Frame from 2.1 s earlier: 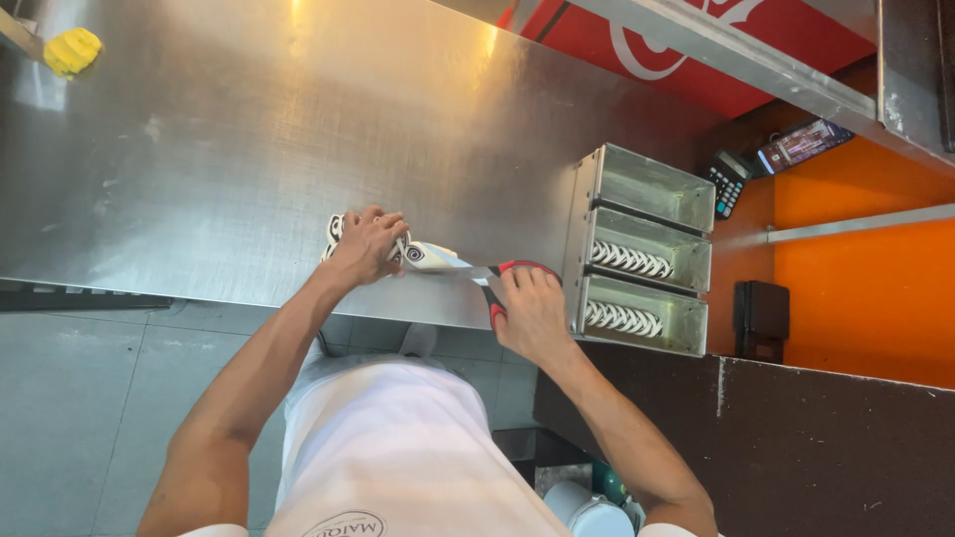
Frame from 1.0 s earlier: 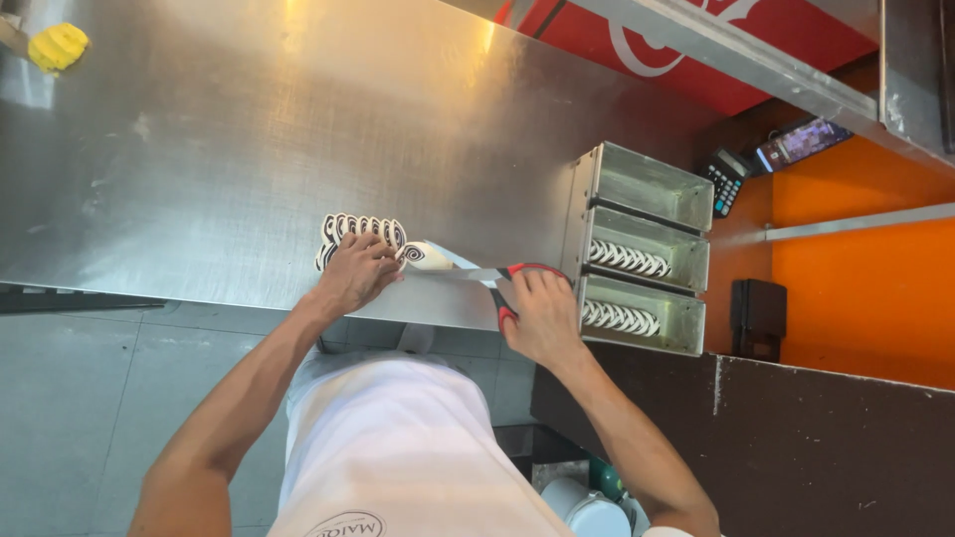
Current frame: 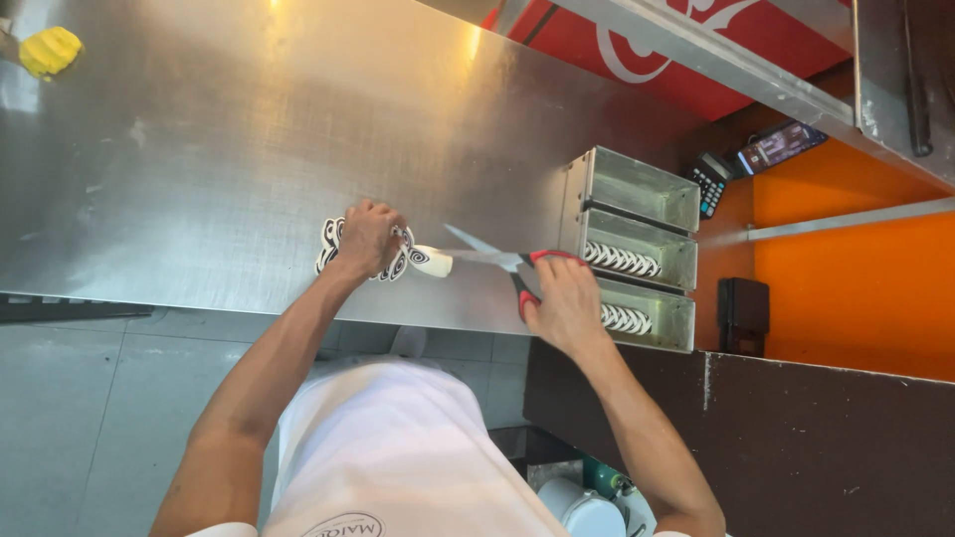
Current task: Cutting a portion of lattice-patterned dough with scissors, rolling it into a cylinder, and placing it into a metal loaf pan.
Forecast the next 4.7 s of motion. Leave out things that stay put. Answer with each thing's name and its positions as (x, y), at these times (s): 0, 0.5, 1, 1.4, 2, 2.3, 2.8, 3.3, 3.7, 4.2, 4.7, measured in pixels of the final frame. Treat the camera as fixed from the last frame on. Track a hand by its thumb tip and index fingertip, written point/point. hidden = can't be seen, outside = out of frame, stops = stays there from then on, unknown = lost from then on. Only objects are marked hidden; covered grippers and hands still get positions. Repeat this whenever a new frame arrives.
red and black scissors: (512, 261) (485, 272) (502, 253) (501, 285) (481, 255) (525, 250) (500, 278) (491, 249) (517, 281) (494, 270) (535, 263)
left hand: (397, 239)/(402, 224) (398, 275)/(413, 227) (399, 260)/(418, 240) (403, 278)/(408, 271) (419, 266)/(426, 244) (411, 243)/(418, 219) (409, 274)/(419, 238) (418, 256)/(431, 234) (412, 277)/(413, 274) (430, 273)/(439, 248) (415, 236)/(420, 226)
right hand: (529, 301)/(537, 267) (503, 310)/(505, 274) (526, 275)/(523, 263) (514, 327)/(523, 287) (505, 273)/(498, 260) (540, 288)/(552, 262) (513, 319)/(521, 283) (516, 270)/(511, 260) (531, 322)/(539, 287) (513, 305)/(516, 273) (549, 305)/(561, 274)

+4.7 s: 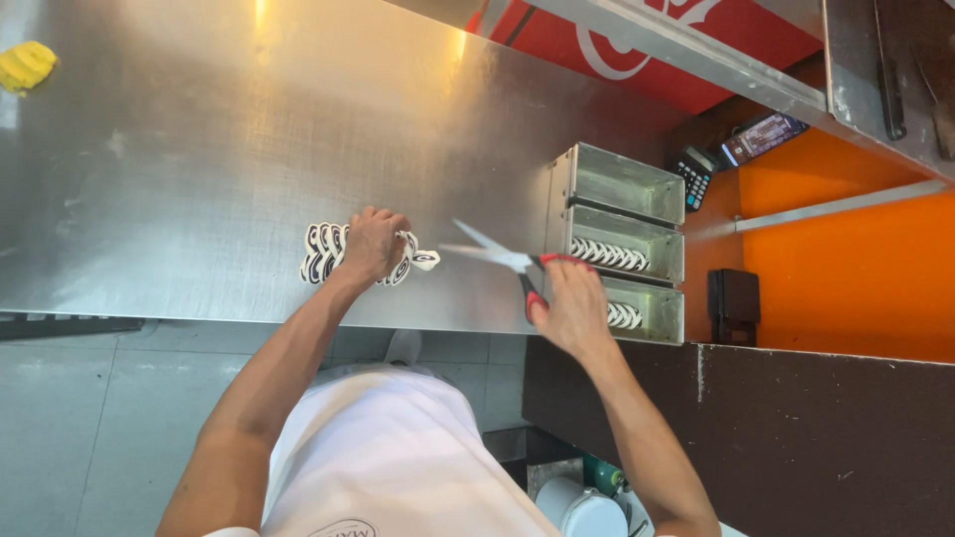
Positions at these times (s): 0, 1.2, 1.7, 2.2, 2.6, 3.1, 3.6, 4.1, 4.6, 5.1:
red and black scissors: (519, 261) (761, 241) (924, 107) hidden hidden hidden (906, 121) stops
lattice-patterned swirl dough: (366, 255) (369, 254) (372, 257) (367, 256) (359, 255) (359, 251) (353, 254) (350, 249) (345, 250) (349, 258)
left hand: (400, 240)/(405, 230) (416, 272)/(430, 265) (413, 277)/(432, 263) (411, 277)/(422, 272) (398, 285)/(408, 281) (409, 285)/(408, 278) (406, 279)/(411, 279) (380, 305)/(398, 293) (316, 340)/(319, 327) (364, 308)/(370, 283)
right hand: (535, 302)/(545, 271) (774, 272)/(792, 256) outside (446, 283)/(450, 264) (428, 256)/(420, 248) (417, 239)/(416, 231) (407, 234)/(403, 229) (414, 231)/(406, 218) (299, 269)/(287, 225) (382, 297)/(374, 285)

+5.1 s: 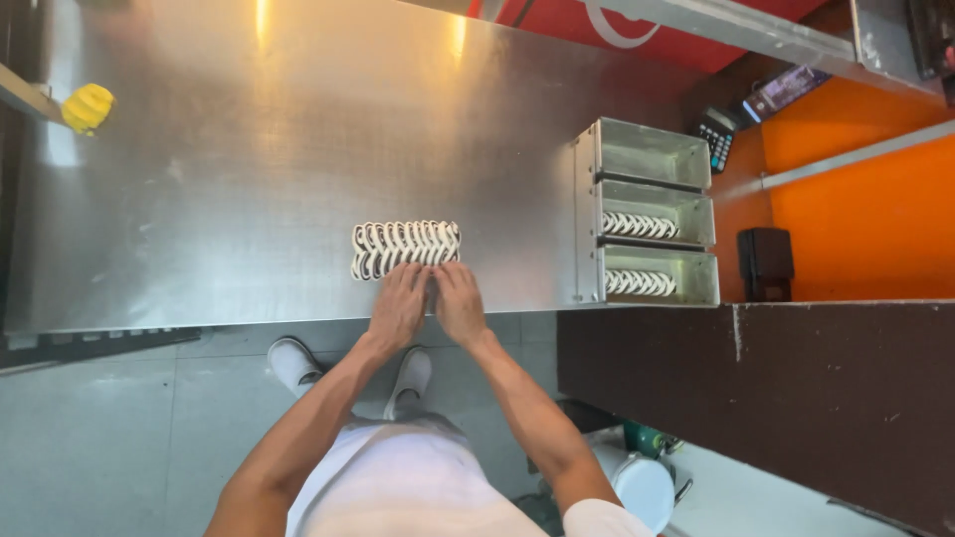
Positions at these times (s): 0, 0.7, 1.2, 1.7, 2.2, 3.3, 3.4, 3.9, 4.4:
left hand: (425, 294)/(428, 270) (425, 333)/(432, 289) (376, 301)/(380, 272) (374, 332)/(377, 286) (394, 314)/(399, 283) (422, 321)/(431, 289) (424, 319)/(434, 298) (362, 315)/(369, 284) (358, 328)/(372, 292)
right hand: (440, 282)/(432, 271) (448, 322)/(438, 290) (388, 296)/(382, 275) (393, 318)/(384, 289) (409, 303)/(402, 282) (448, 304)/(437, 291) (445, 307)/(437, 302) (377, 308)/(369, 289) (398, 312)/(387, 295)

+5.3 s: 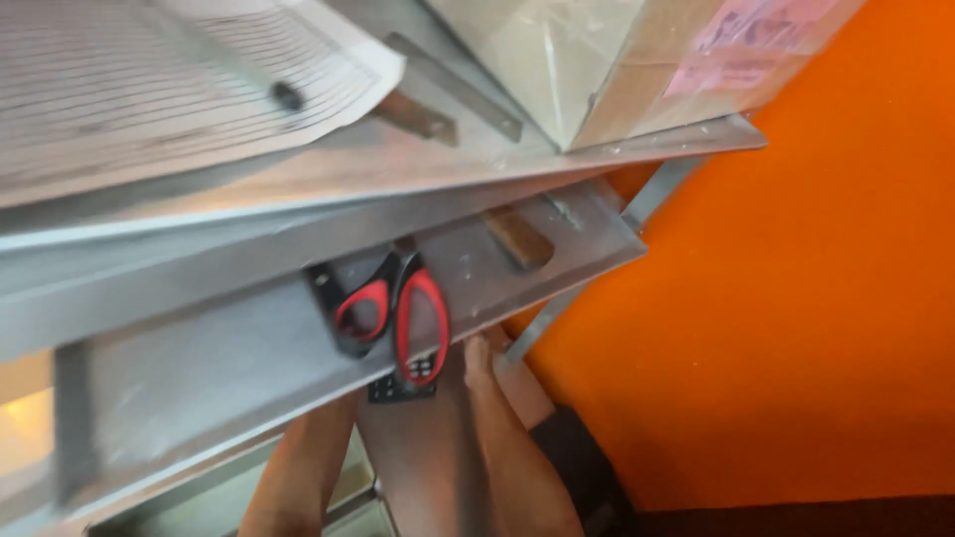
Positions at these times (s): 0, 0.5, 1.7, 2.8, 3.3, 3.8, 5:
left hand: (375, 286)/(388, 278) (371, 297)/(382, 296) (314, 366)/(312, 369) unknown
right hand: (485, 307)/(479, 305) (503, 309)/(495, 305) (497, 321)/(490, 311) outside outside outside outside

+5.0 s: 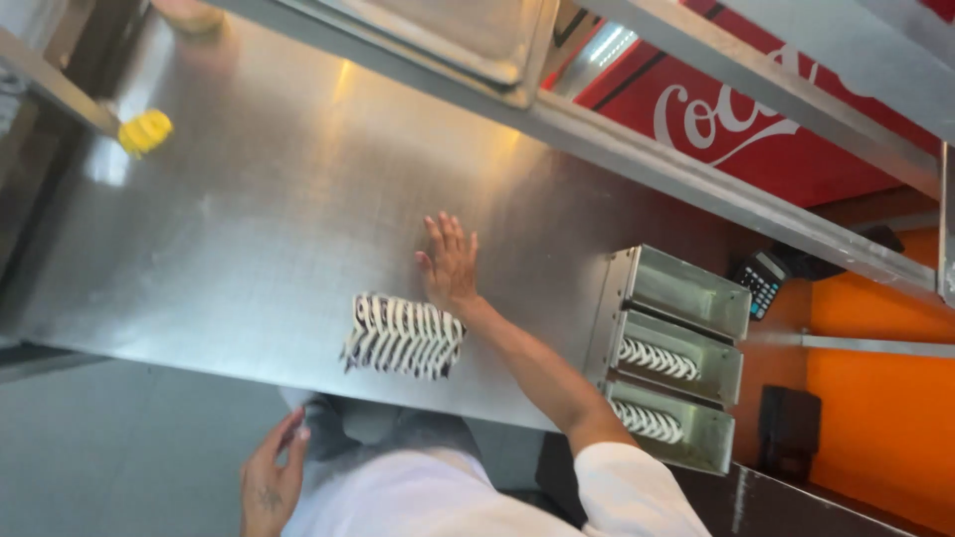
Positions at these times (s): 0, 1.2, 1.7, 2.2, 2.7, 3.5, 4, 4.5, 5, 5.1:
left hand: (303, 431)/(300, 414) (382, 433)/(405, 388) (444, 352)/(434, 320) (423, 344)/(436, 315) (428, 339)/(438, 316) (431, 342)/(438, 318) (434, 338)/(435, 320) (395, 349)/(387, 311) (389, 347)/(388, 309) (384, 337)/(387, 301)
right hand: (420, 254)/(427, 221) (405, 436)/(413, 395) (447, 332)/(450, 318) (441, 335)/(452, 318) (438, 332)/(447, 319) (440, 335)/(449, 323) (439, 333)/(446, 325) (419, 324)/(424, 307) (396, 320)/(399, 305) (387, 318)/(394, 306)

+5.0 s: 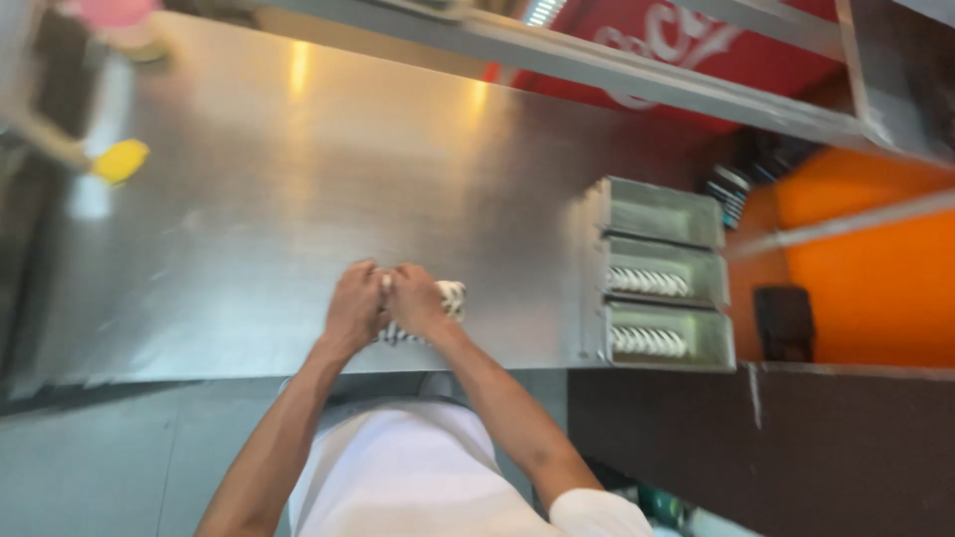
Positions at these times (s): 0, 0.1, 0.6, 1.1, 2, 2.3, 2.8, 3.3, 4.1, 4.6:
lattice-patterned swirl dough: (406, 306) (408, 305) (408, 309) (408, 313) (409, 320) (409, 315) (406, 322) (407, 319) (411, 314) (409, 268)
left hand: (390, 316)/(380, 279) (383, 309)/(378, 273) (401, 307)/(390, 290) (413, 317)/(396, 287) (415, 319)/(410, 299) (417, 319)/(404, 289) (419, 320)/(414, 306) (407, 327)/(393, 299) (407, 343)/(405, 280) (406, 295)/(405, 242)
right hand: (390, 290)/(390, 277) (382, 288)/(386, 276) (384, 297)/(387, 286) (410, 296)/(419, 279) (396, 307)/(411, 301) (409, 301)/(421, 288) (396, 304)/(417, 310) (417, 309)/(426, 298) (419, 337)/(425, 280) (415, 294)/(420, 243)

